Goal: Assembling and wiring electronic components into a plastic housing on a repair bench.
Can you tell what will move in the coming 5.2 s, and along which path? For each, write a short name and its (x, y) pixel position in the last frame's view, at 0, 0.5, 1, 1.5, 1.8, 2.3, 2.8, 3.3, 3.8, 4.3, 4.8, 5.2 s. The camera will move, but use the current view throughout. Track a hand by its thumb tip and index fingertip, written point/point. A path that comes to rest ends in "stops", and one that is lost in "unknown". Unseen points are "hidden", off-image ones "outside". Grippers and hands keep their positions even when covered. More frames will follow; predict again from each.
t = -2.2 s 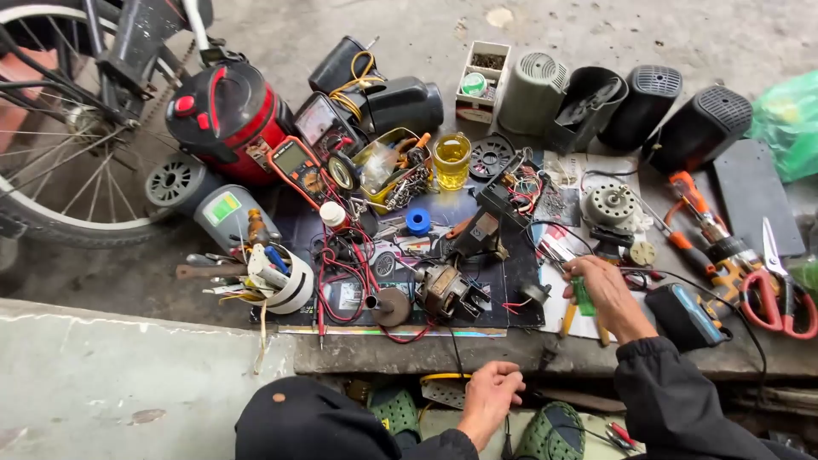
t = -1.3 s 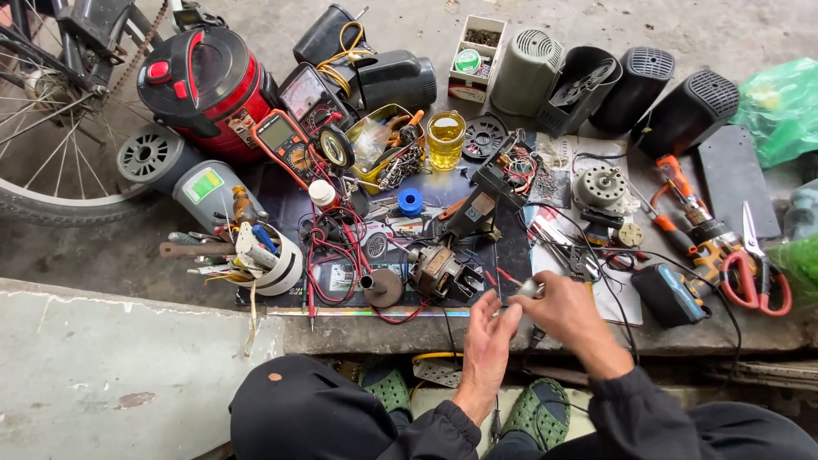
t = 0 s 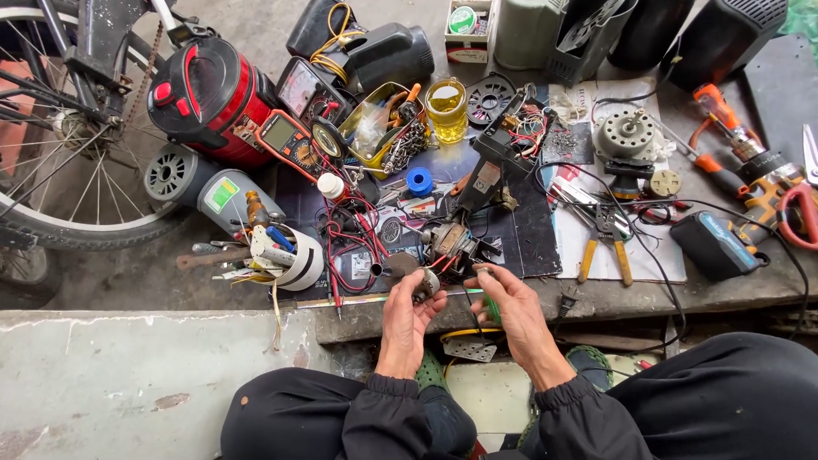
green lighter: (491, 305) (469, 294) (463, 290) (463, 291) (462, 292) (467, 285) (467, 285) (470, 282) (470, 280) (473, 279) (472, 281) (469, 295)
left hand: (422, 272)/(423, 279) (419, 270)/(426, 284) (417, 271)/(426, 285) (418, 272)/(427, 286) (418, 273)/(427, 286) (418, 275)/(428, 287) (420, 276)/(430, 288) stops
right hand: (482, 275)/(475, 267) (464, 273)/(459, 300) (463, 272)/(455, 280) (465, 272)/(458, 284) (464, 275)/(458, 286) (471, 268)/(464, 282) (471, 268)/(466, 283) (477, 265)/(469, 282) (479, 265)/(469, 278) (481, 262)/(472, 275) (480, 262)/(472, 277) (474, 276)/(467, 292)

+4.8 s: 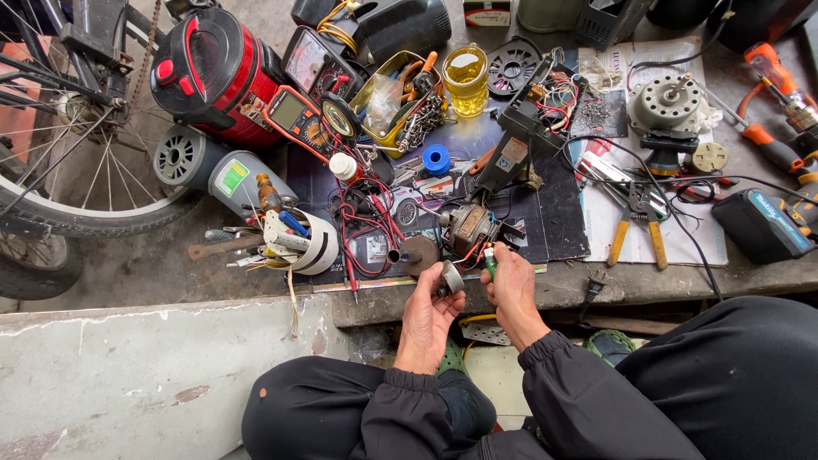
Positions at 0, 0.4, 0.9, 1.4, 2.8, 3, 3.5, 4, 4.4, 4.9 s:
green lighter: (491, 264) (488, 280) (488, 279) (501, 278) (513, 286) (518, 286) (514, 284) (519, 283) (518, 283) (499, 285)
small round silver motor with red wires: (450, 279) (453, 279) (454, 279) (457, 280) (469, 281) (472, 276) (472, 278) (478, 293) (476, 298) (464, 286)
left hand: (440, 264)/(450, 276) (445, 265)/(452, 277) (446, 267)/(453, 280) (451, 270)/(458, 277) (459, 271)/(473, 265) (460, 266)/(483, 259) (470, 272)/(476, 266) (467, 275)/(487, 275) (474, 278)/(488, 274) (470, 282)/(465, 257)
right hand: (499, 245)/(490, 260) (493, 260)/(485, 276) (493, 258)/(487, 276) (513, 254)/(501, 269) (509, 259)/(499, 266) (514, 258)/(503, 267) (510, 254)/(500, 261) (514, 255)/(502, 262) (512, 254)/(502, 259) (493, 255)/(482, 268)

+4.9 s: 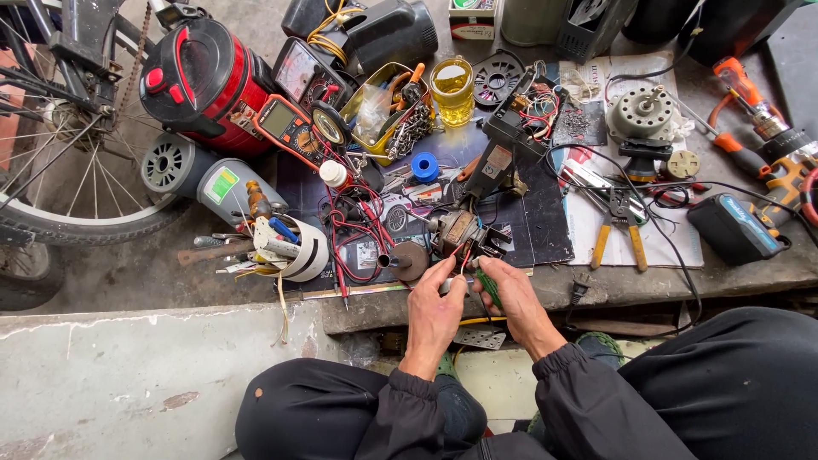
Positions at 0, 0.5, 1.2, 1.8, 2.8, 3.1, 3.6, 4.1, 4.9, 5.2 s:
green lighter: (488, 285) (479, 281) (473, 284) (476, 277) (477, 272) (479, 270) (479, 277) (485, 274) (577, 213) (577, 213)
small round silver motor with red wires: (454, 286) (447, 286) (447, 288) (449, 288) (452, 290) (451, 290) (452, 289) (456, 290) (502, 285) (512, 266)
left hand: (460, 282)/(455, 258) (458, 284)/(451, 257) (457, 282)/(451, 255) (458, 283)/(450, 256) (461, 286)/(454, 260) (462, 287)/(454, 260) (462, 287)/(454, 260) (466, 288)/(456, 260) (486, 263)/(482, 251) (494, 242)/(500, 236)
right hand: (481, 256)/(471, 270) (475, 259)/(471, 272) (474, 264)/(465, 269) (476, 258)/(470, 268) (481, 253)/(476, 271) (483, 252)/(479, 271) (479, 256)/(476, 277) (494, 254)/(484, 281) (519, 274)/(518, 256) (541, 264)/(541, 247)

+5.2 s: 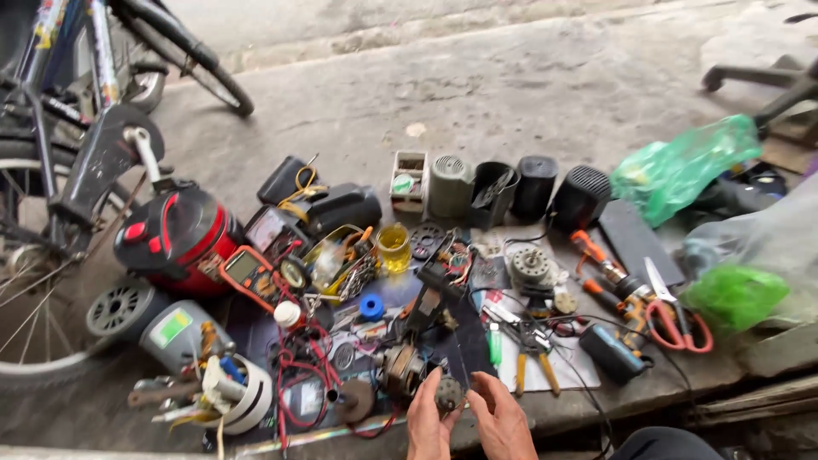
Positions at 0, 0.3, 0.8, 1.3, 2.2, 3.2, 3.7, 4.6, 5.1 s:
small round silver motor with red wires: (449, 395) (462, 377) (455, 375) (446, 381) (466, 364) (462, 369) (469, 369) (474, 362) (476, 361)
left hand: (431, 371)/(437, 367) (450, 363)/(451, 356) (439, 365)/(446, 359) (436, 369)/(441, 359) (391, 390)/(396, 401) (395, 377)/(389, 396) (392, 401)/(393, 403) (399, 405)/(400, 400) (399, 405)/(401, 400)
right hand: (471, 390)/(471, 375) (497, 349)/(488, 348) (459, 378)/(458, 366) (451, 398)/(440, 366) (457, 364)/(469, 359) (456, 365)/(469, 364) (463, 369)/(478, 362) (468, 368)/(478, 353) (473, 366)/(482, 353)

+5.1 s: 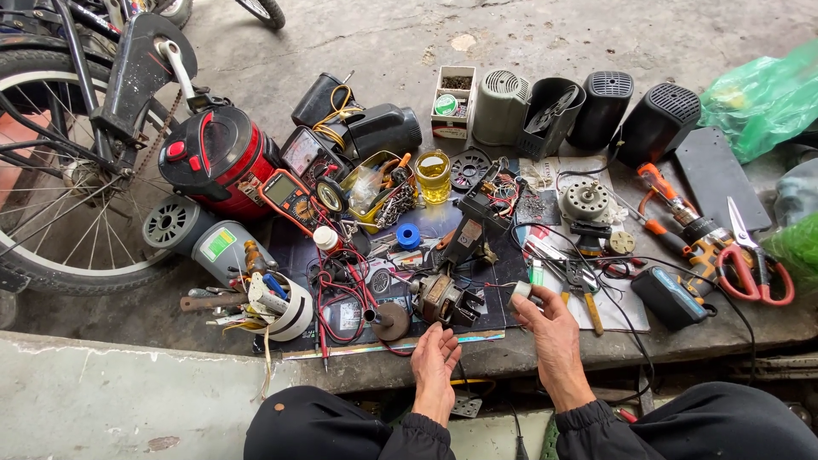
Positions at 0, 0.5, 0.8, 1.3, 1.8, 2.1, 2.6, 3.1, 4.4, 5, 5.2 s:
small round silver motor with red wires: (521, 293) (521, 292) (519, 292) (514, 303) (511, 303) (510, 304) (506, 303) (504, 307) (502, 316) (491, 325) (491, 320)
left hand: (437, 329)/(438, 325) (446, 327)/(449, 323) (447, 328)/(452, 324) (450, 328)/(455, 325) (451, 329)/(457, 326) (452, 329)/(457, 326) (452, 329)/(458, 326) (453, 331)/(459, 327) (493, 334)/(494, 318) (485, 322)/(488, 322) (475, 310)/(490, 322)
right hand: (518, 297)/(527, 286) (518, 296)/(527, 285) (518, 297)/(526, 285) (521, 294)/(523, 291) (520, 294)/(520, 292) (520, 296)/(520, 293) (513, 301)/(517, 288) (511, 302)/(512, 292) (503, 314)/(515, 297) (489, 340)/(503, 296) (508, 323)/(516, 296)

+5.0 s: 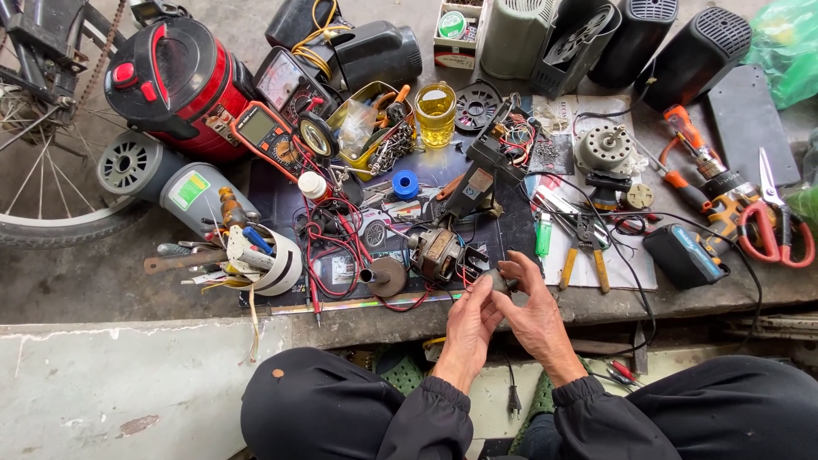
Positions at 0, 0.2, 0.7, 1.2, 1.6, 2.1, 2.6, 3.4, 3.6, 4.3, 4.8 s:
small round silver motor with red wires: (495, 282) (495, 278) (495, 282) (499, 278) (498, 273) (495, 274) (497, 274) (494, 272) (494, 271) (492, 266) (491, 261)
left hand: (489, 279)/(491, 278) (480, 267)/(494, 279) (479, 261)/(497, 294) (477, 269)/(487, 281) (492, 280)/(487, 268) (491, 289)/(486, 274) (460, 301)/(455, 287) (466, 297)/(458, 289) (466, 295)/(457, 288) (464, 294)/(457, 286) (464, 289)/(457, 281)
right hand: (492, 298)/(510, 252) (516, 282)/(524, 252) (491, 309)/(503, 257) (503, 282)/(514, 271) (499, 262)/(499, 273) (493, 262)/(493, 279) (498, 266)/(498, 274) (495, 264)/(496, 263) (494, 262)/(494, 261) (492, 260)/(492, 258) (491, 257)/(490, 254)

